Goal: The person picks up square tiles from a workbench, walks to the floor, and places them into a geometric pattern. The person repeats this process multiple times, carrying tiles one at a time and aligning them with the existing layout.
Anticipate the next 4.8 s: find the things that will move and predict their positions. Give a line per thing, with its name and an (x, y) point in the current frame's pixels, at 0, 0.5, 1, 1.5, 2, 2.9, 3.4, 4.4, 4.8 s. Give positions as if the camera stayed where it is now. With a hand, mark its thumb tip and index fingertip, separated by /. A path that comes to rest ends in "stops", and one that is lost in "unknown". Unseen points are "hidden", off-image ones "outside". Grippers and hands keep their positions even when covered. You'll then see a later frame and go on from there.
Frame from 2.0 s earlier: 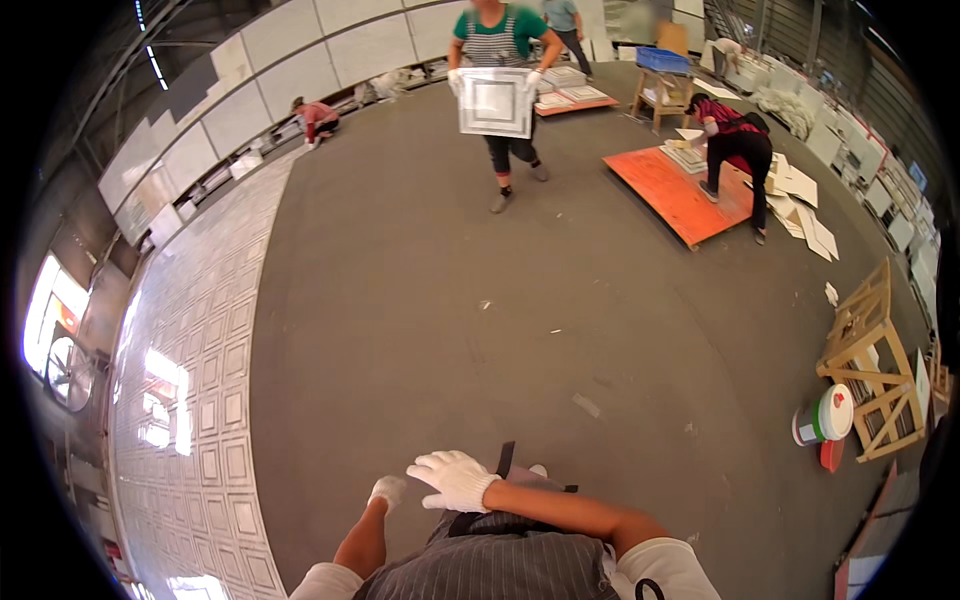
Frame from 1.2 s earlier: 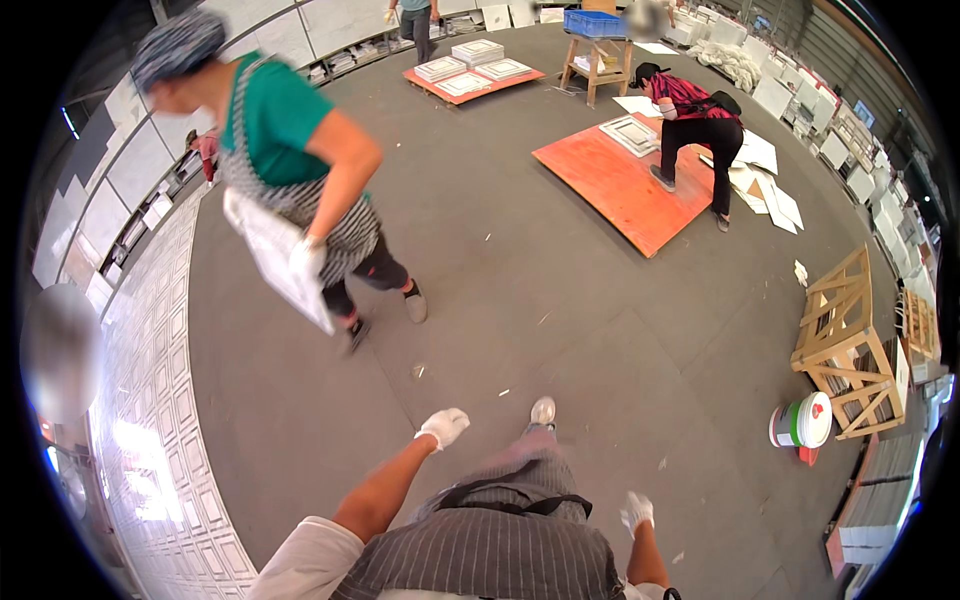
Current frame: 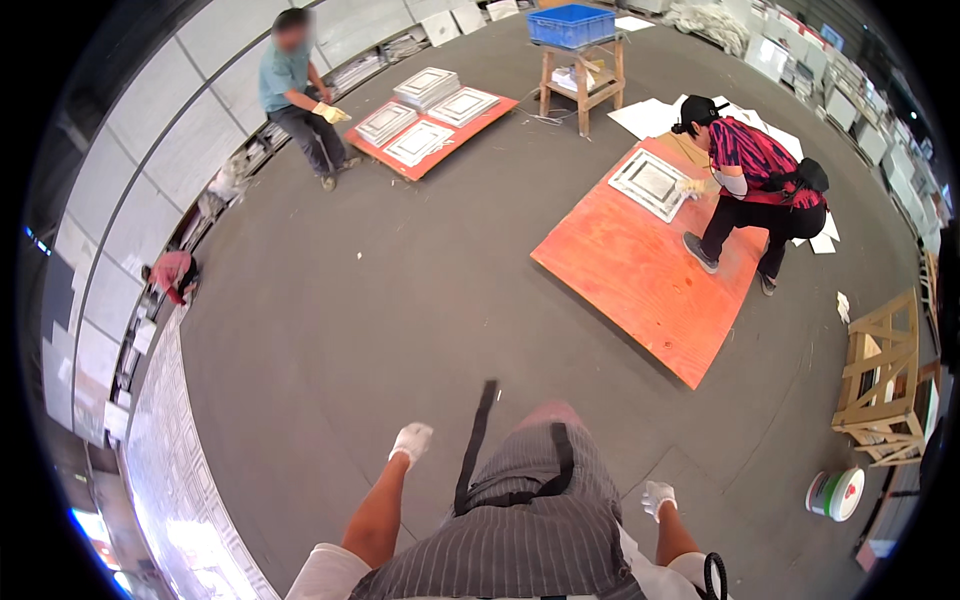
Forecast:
left hand: (428, 435)/(429, 436) (391, 356)/(392, 356) (366, 233)/(364, 234) (493, 114)/(494, 117) (472, 110)/(474, 113) (593, 93)/(594, 98) (618, 117)/(618, 121) (634, 154)/(641, 152) (639, 157)/(644, 156)
right hand: (645, 481)/(639, 486) (557, 265)/(559, 269) (549, 265)/(546, 270) (537, 192)/(535, 200) (582, 134)/(581, 140) (571, 145)/(569, 150) (607, 155)/(602, 159) (609, 183)/(605, 197) (612, 188)/(607, 200)

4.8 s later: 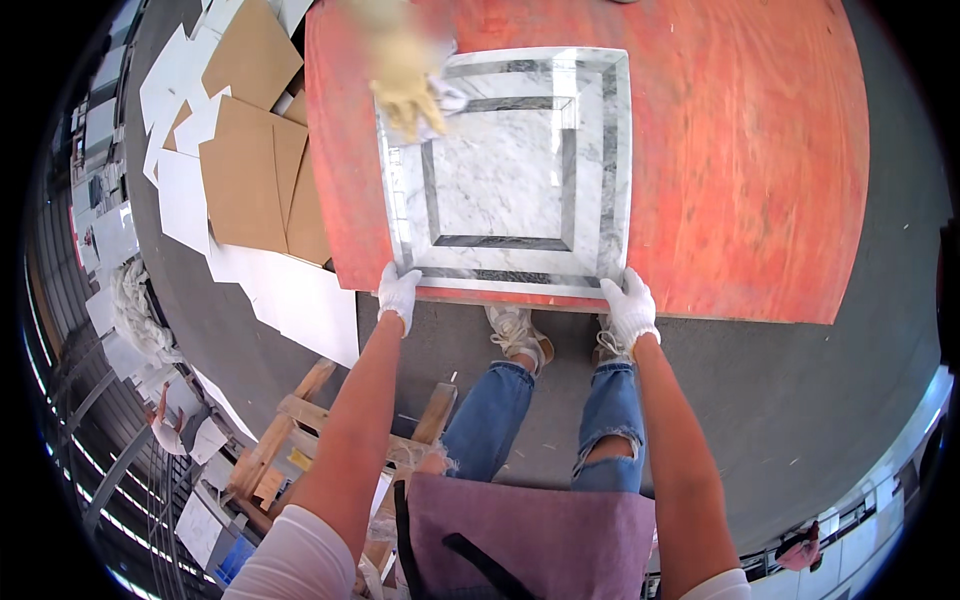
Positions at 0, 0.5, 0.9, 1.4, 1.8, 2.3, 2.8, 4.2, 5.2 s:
white marble tile with gray square borders: (504, 172) (502, 172) (499, 170) (451, 157) (361, 233) (347, 219) (358, 186) (445, 286) outside
white separator sheet: hidden hidden hidden hidden hidden hidden (467, 366) (173, 141) (173, 141)
left hand: (415, 273)/(396, 262) (407, 262)/(402, 263) (400, 253)/(400, 262) (351, 264)/(365, 284) (270, 281)/(277, 311) (221, 235)/(262, 222) (223, 216)/(258, 207) (369, 285)/(390, 288) outside
right hand: (601, 286)/(627, 270) (594, 283)/(625, 276) (596, 284)/(628, 276) (661, 254)/(657, 248) (746, 275)/(721, 273) (848, 182)/(756, 170) (637, 509)/(679, 424) (688, 252)/(653, 267) outside/(786, 584)

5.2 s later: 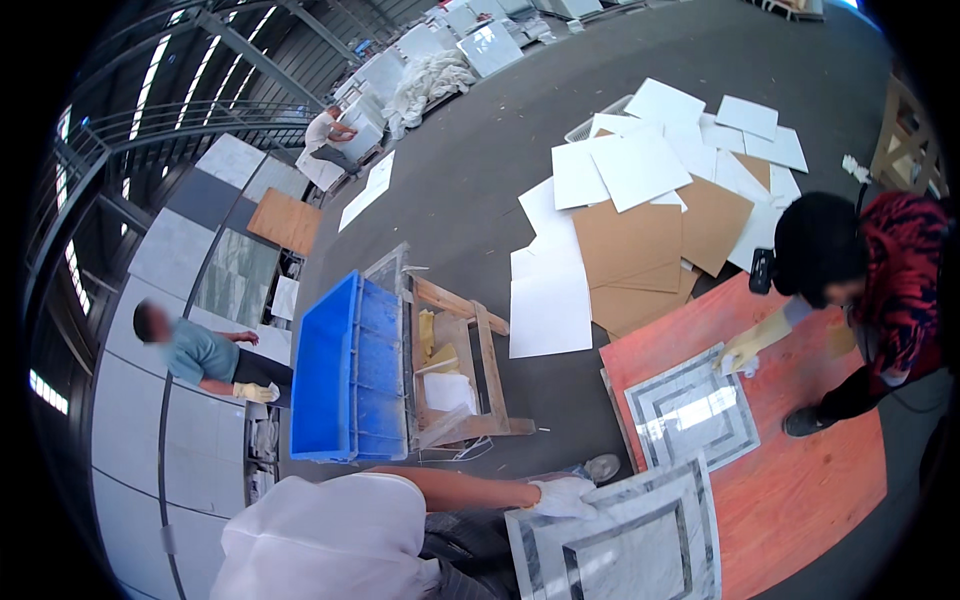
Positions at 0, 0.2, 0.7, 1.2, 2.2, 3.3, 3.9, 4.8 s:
white marble tile with gray square borders: (627, 562) (628, 591) outside outside hidden hidden hidden hidden
left hand: (596, 517)/(591, 505) (595, 551)/(595, 528) (567, 585)/(596, 563) outside unknown

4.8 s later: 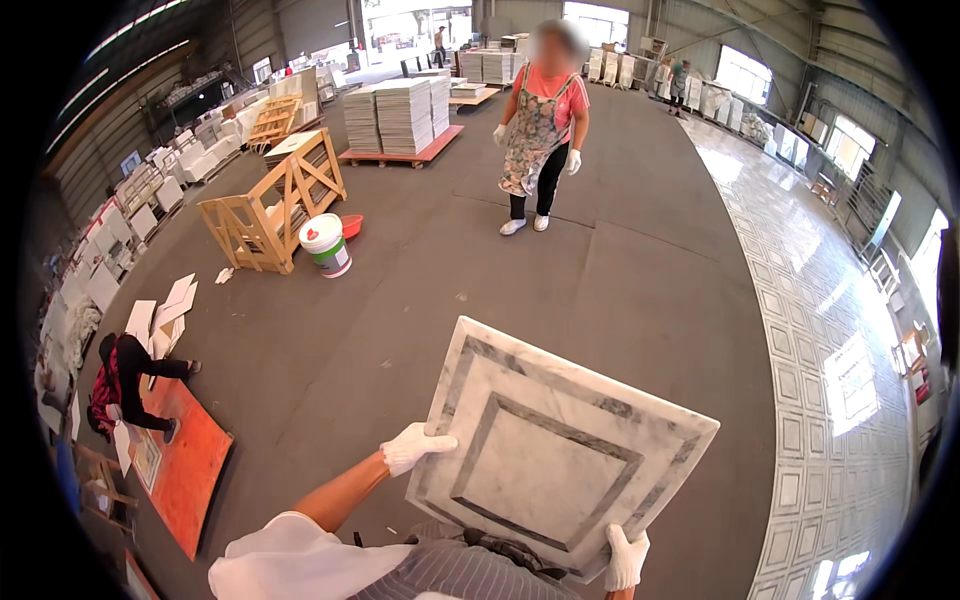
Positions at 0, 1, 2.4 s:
white marble tile with gray square borders: (546, 468) (687, 230) (683, 142)
left hand: (457, 443)/(460, 435) (645, 211)/(638, 219) (663, 134)/(658, 138)
right hand: (614, 526)/(620, 513) (729, 258)/(728, 259) (707, 151)/(706, 153)

